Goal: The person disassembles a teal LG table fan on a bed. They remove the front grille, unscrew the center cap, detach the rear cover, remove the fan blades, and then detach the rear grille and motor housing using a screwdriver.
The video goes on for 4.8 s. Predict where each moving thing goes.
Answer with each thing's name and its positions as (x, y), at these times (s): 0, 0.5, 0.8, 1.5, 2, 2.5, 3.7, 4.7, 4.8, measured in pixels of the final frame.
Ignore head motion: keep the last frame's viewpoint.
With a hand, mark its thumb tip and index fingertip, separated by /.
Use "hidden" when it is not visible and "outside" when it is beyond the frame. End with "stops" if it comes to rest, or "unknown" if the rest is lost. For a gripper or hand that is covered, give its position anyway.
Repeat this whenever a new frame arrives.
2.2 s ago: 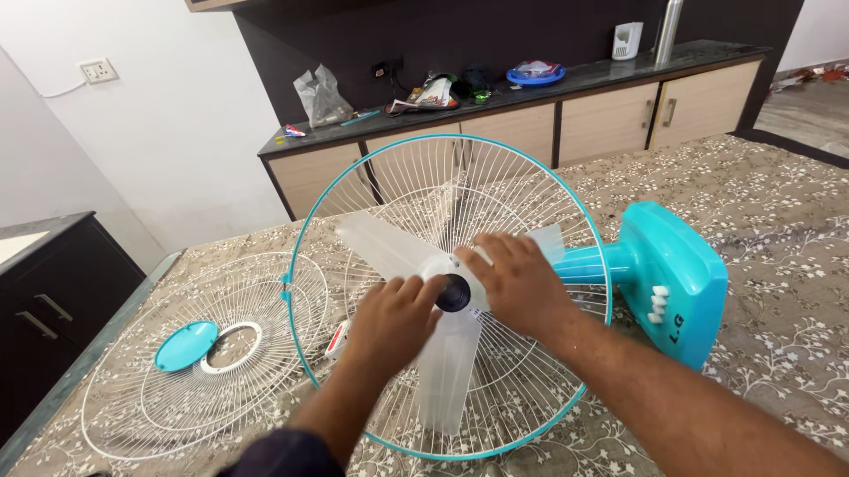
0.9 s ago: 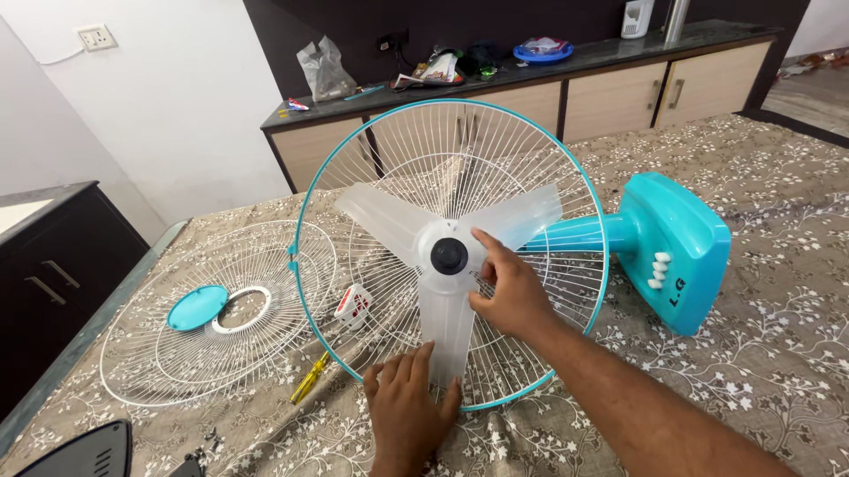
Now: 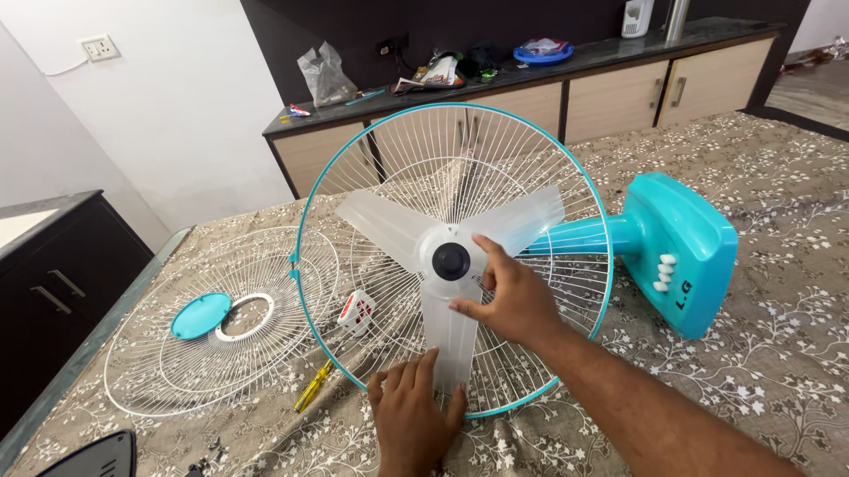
black round blade cap: (451, 261) (450, 261) (451, 262) (454, 266) (505, 296) hidden hidden (488, 293) (484, 293)
translucent three-blade fan propeller: (451, 262) (451, 262) (451, 262) (451, 262) (451, 262) (447, 262) (444, 262) (431, 279) (424, 277)
right hand: (454, 308)/(477, 263) (453, 300)/(488, 295) (449, 298)/(464, 241) (446, 287)/(463, 255) (505, 285)/(500, 282) (453, 259)/(498, 268) (448, 266)/(466, 266) (460, 258)/(449, 269) (452, 260)/(446, 269)

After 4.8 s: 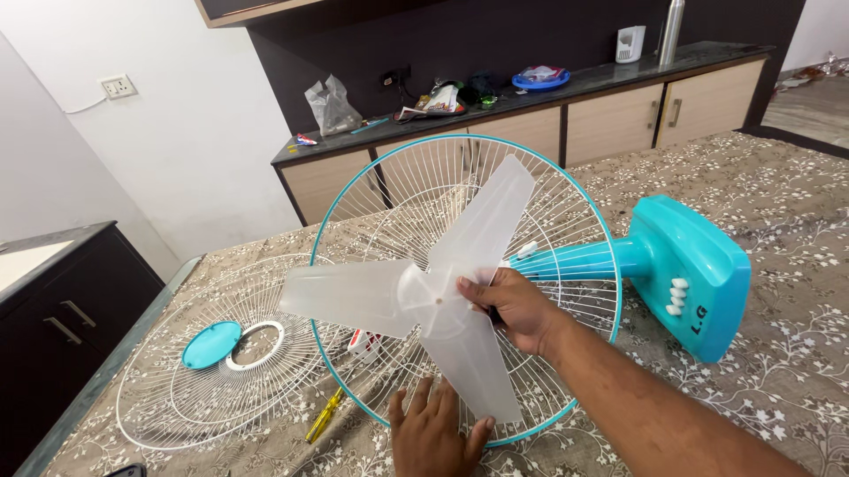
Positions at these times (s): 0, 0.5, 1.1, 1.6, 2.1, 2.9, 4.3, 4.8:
black round blade cap: (495, 315) (571, 296) outside hidden hidden hidden outside outside
translucent three-blade fan propeller: (438, 299) (515, 271) outside (831, 418) stops
left hand: (486, 419)/(446, 372) (469, 408)/(452, 386) (447, 423)/(423, 394) outside outside outside outside outside
right hand: (463, 284)/(457, 292) (558, 252)/(543, 264) outside (846, 388)/(825, 375) (707, 413)/(705, 409) (743, 389)/(742, 394) outside outside

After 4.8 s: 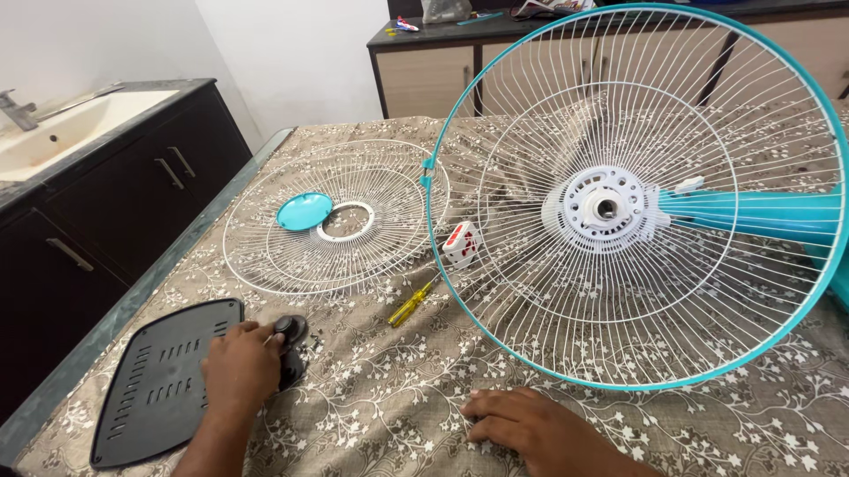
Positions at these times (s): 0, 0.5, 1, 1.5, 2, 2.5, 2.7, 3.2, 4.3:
black round blade cap: (289, 330) (291, 312) stops
white plastic lock nut: (605, 208) (605, 208) (605, 208) (612, 190) (612, 190) (615, 192) (615, 192) (618, 181) (613, 182)
teal-rimmed rear wire grille: (605, 207) (605, 207) (605, 207) (605, 207) (605, 207) (605, 207) (605, 207) (605, 184) (611, 180)
left hand: (280, 338)/(273, 328) (353, 334)/(339, 313) (500, 293)/(455, 274) (506, 299)/(466, 263) (500, 308)/(464, 265) (497, 305)/(455, 269) (501, 291)/(451, 254) (595, 217)/(617, 156) (646, 220)/(599, 162)
right hand: (480, 474)/(475, 440) (487, 446)/(482, 438) (580, 378)/(591, 360) (589, 220)/(629, 176) (587, 213)/(612, 173) (664, 229)/(683, 161) (774, 255)/outside (714, 295)/(738, 263) (717, 301)/(737, 271)

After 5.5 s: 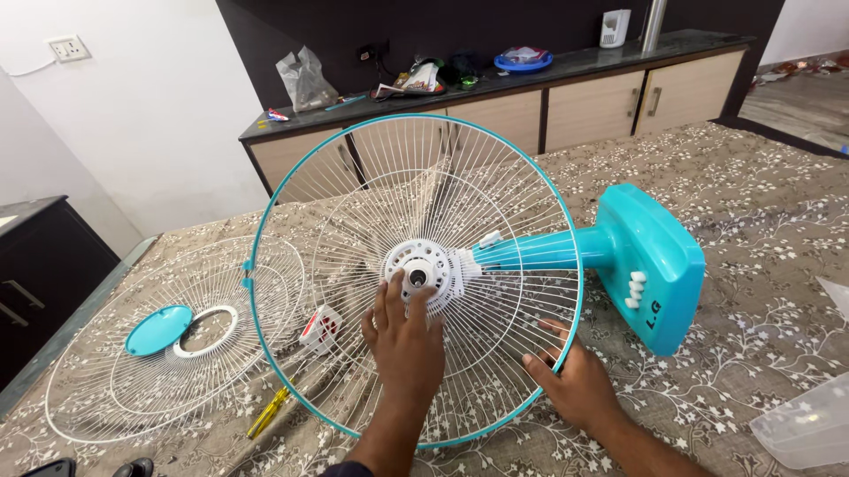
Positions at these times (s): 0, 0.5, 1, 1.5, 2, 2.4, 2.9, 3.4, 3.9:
left hand: (443, 320)/(430, 296) (448, 330)/(418, 274) (436, 367)/(421, 346) (354, 391)/(308, 376) (354, 393)/(321, 377) stops
right hand: (526, 357)/(543, 323) (527, 355)/(544, 322) (524, 359)/(543, 325) (516, 354)/(548, 314) (414, 314)/(428, 252) (427, 288)/(395, 269) (408, 306)/(399, 271) (399, 307)/(406, 262) (409, 296)/(396, 265)

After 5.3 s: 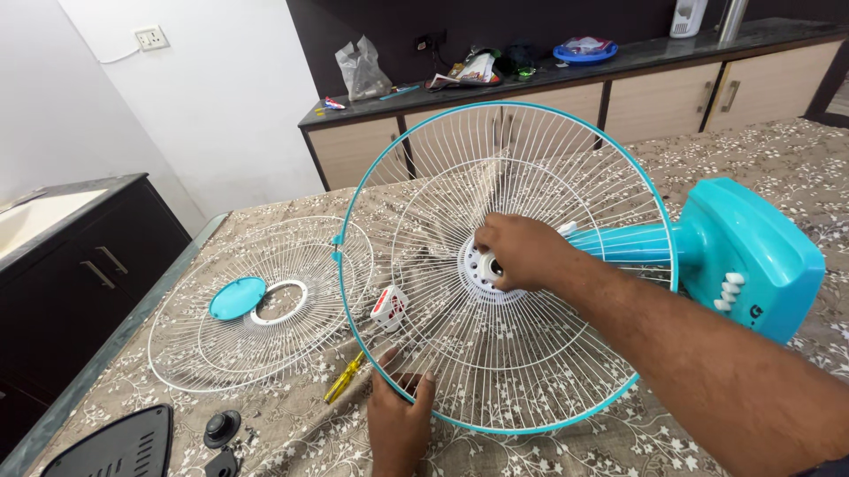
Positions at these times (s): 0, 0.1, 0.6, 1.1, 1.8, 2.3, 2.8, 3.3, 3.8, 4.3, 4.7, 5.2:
right hand: (501, 286)/(484, 249) (501, 283)/(481, 256) (480, 293)/(477, 249) (502, 278)/(476, 264) (502, 271)/(484, 270) (499, 266)/(482, 251) (501, 294)/(505, 245) (519, 286)/(522, 226) (528, 250)/(530, 221) (502, 289)/(511, 226) (500, 293)/(513, 233) (519, 268)/(519, 227)

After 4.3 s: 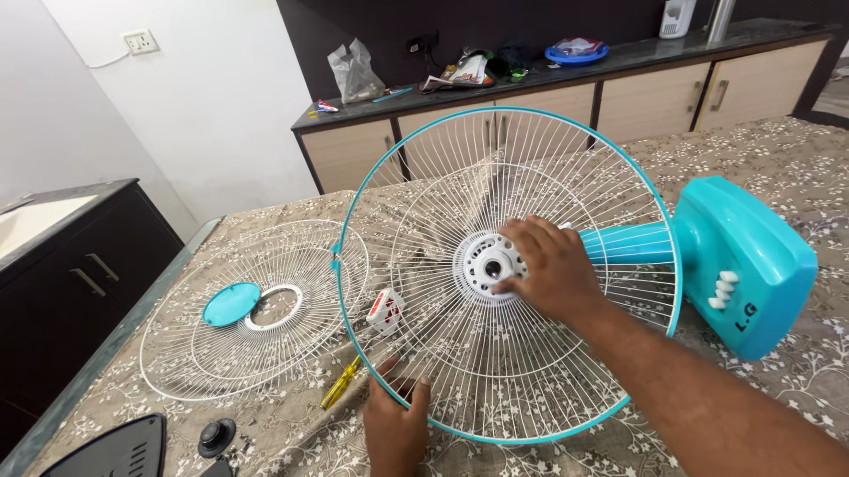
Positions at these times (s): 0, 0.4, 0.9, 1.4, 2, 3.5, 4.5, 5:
white plastic lock nut: (492, 268) (495, 267) (492, 259) (498, 267) (497, 272) (707, 463) (708, 472) (708, 472)
teal-rimmed rear wire grille: (494, 266) (496, 266) (492, 265) (497, 266) (495, 264) (497, 273) (538, 314) (514, 289)
left hand: (425, 379)/(398, 361) (425, 378)/(396, 360) (423, 378)/(395, 362) (424, 379)/(396, 362) (423, 377)/(394, 360) (413, 381)/(390, 362) (400, 404)/(400, 369) (387, 397)/(383, 367)
right hand: (495, 290)/(504, 227) (494, 294)/(505, 234) (512, 269)/(511, 228) (495, 291)/(512, 242) (483, 301)/(506, 247) outside/(681, 429) (700, 300)/(735, 302) (686, 327)/(740, 315)

